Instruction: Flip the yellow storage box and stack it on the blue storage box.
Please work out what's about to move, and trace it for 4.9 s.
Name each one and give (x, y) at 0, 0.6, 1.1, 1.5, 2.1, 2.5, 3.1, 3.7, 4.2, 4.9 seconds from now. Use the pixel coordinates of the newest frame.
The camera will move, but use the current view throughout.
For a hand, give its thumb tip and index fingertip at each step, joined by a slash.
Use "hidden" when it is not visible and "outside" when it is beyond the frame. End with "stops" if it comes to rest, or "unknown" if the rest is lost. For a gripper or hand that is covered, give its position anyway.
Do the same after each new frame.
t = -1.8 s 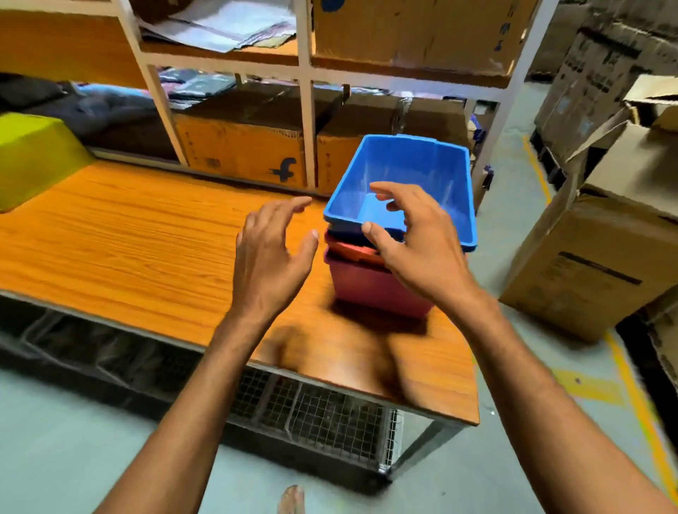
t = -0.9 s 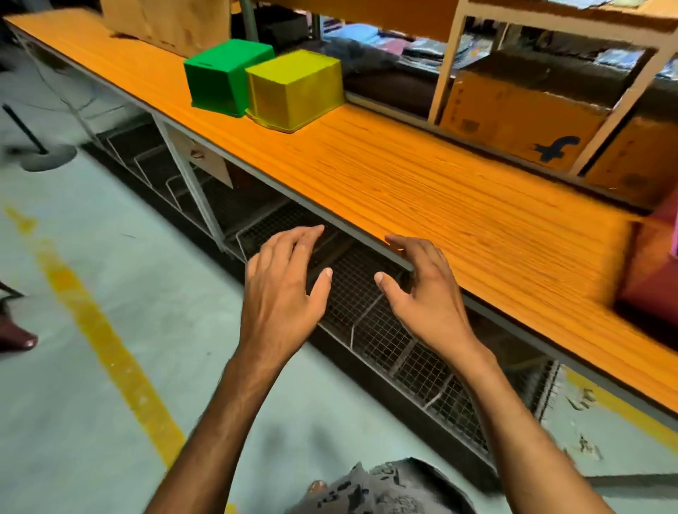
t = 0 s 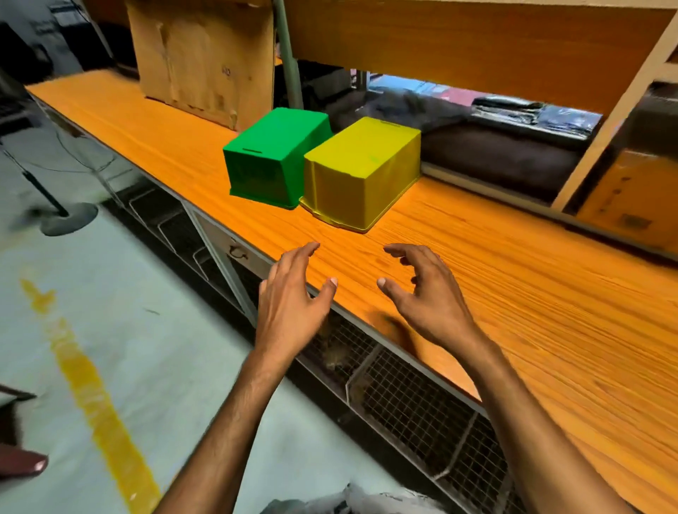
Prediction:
yellow storage box: (362, 173) (362, 173) (363, 165) (390, 128) (424, 150) (406, 158) (416, 178) (423, 208) (433, 240) (550, 452)
left hand: (334, 272)/(316, 237) (312, 183)/(292, 152) (318, 151)/(308, 131) (320, 64)/(323, 58) (336, 117)/(338, 100) (343, 124)/(341, 120) (360, 141)/(369, 136) (362, 152)/(374, 146) (360, 192)/(377, 174) (451, 333)/(492, 316)
right hand: (377, 274)/(384, 241) (338, 203)/(361, 179) (349, 181)/(376, 151) (387, 128)/(409, 72) (476, 116)/(467, 114) (389, 154)/(420, 121) (415, 147)/(433, 133) (440, 196)/(448, 180) (422, 262)/(451, 235) outside

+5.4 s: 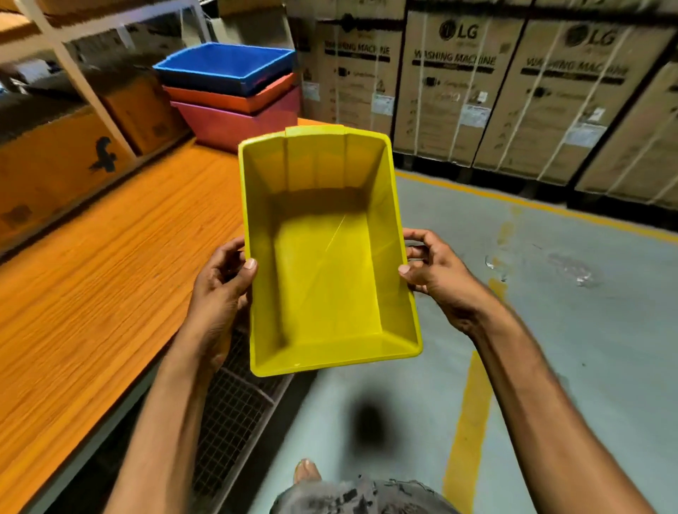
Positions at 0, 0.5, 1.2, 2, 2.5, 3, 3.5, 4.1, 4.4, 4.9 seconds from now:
yellow storage box: (326, 252) (393, 163) (437, 130) hidden hidden outside outside outside outside outside
left hand: (260, 258)/(257, 233) (342, 171)/(335, 147) (393, 107)/(394, 111) unknown
right hand: (405, 269)/(398, 237) (447, 188)/(453, 159) (476, 95)/(463, 101) unknown

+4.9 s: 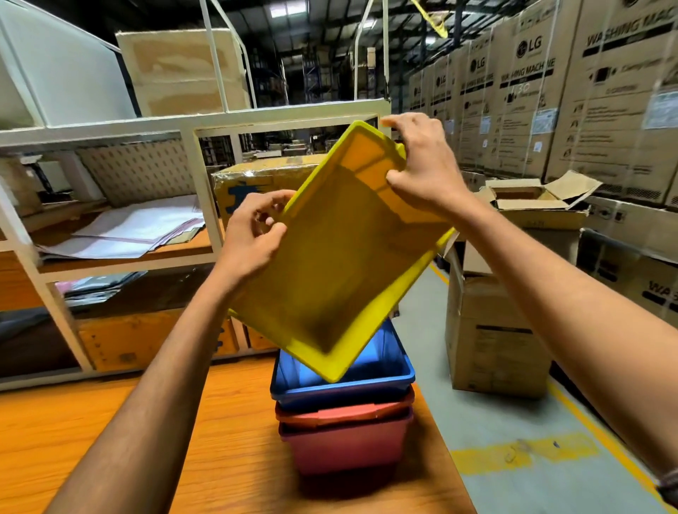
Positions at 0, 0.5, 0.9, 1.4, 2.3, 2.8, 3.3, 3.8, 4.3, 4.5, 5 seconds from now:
yellow storage box: (341, 250) (348, 241) (326, 193) (331, 227) (325, 232) (334, 298) (334, 306) (337, 318) (338, 325) (337, 326) (339, 333)
left hand: (279, 224)/(292, 192) (282, 207)/(276, 166) (280, 219)/(246, 188) (273, 229)/(260, 212) (256, 234)/(252, 224) (272, 278)/(272, 274) (273, 293)/(277, 290) (281, 299)/(281, 299) (279, 314)/(283, 312) (282, 311)/(280, 296) (280, 314)/(268, 288)
right hand: (395, 169)/(386, 121) (422, 142)/(404, 130) (441, 216)/(432, 204) (399, 253)/(398, 230) (389, 225)/(380, 195) (389, 271)/(373, 264) (385, 284)/(379, 278) (386, 296)/(385, 294) (386, 306)/(387, 304) (382, 300)/(381, 291) (367, 305)/(362, 279)

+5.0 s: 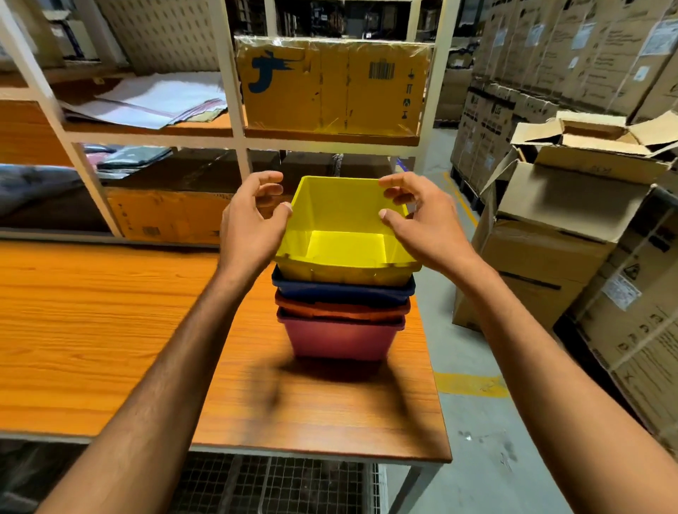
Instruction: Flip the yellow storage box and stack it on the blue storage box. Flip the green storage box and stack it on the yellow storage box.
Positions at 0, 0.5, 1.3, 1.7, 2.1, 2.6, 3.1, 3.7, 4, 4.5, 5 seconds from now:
left hand: (286, 202)/(278, 173) (214, 325)/(197, 289) outside outside outside outside outside outside outside outside outside
right hand: (380, 210)/(380, 181) (275, 322)/(266, 293) outside outside outside outside outside outside outside outside outside

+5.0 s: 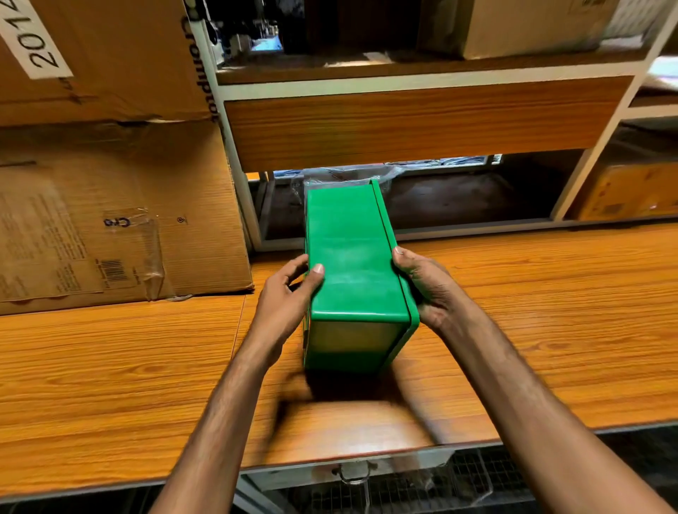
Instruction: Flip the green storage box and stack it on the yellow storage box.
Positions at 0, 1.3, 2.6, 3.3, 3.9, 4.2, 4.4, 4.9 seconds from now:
green storage box: (356, 278) (314, 300) (372, 300) (646, 421) outside outside outside outside
left hand: (318, 266)/(318, 252) (267, 278)/(263, 269) (305, 359)/(303, 323) (559, 408)/(570, 367) outside outside outside outside
right hand: (387, 255)/(372, 250) (371, 307)/(371, 285) (439, 361)/(439, 307) outside outside unknown

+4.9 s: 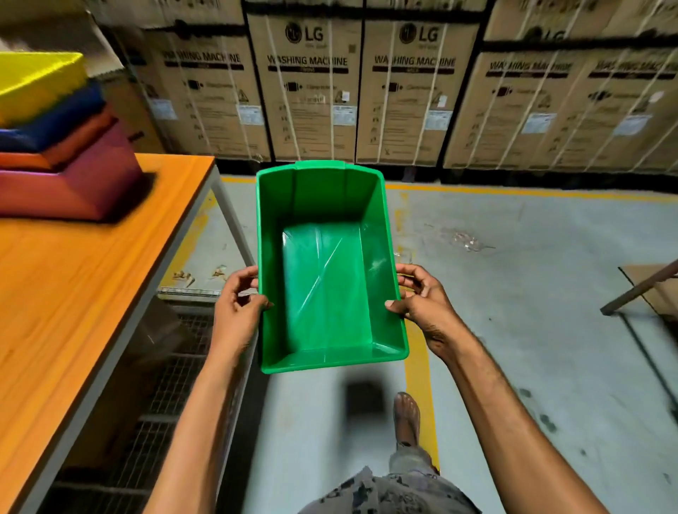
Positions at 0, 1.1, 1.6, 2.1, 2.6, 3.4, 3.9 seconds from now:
green storage box: (328, 268) (267, 77) (226, 31) outside outside outside outside
left hand: (267, 302)/(267, 268) (240, 119)/(219, 90) (175, 39)/(161, 32) outside outside outside outside
right hand: (391, 304)/(389, 268) (318, 93)/(303, 68) outside outside outside (9, 7)/outside (23, 31)/(7, 28)

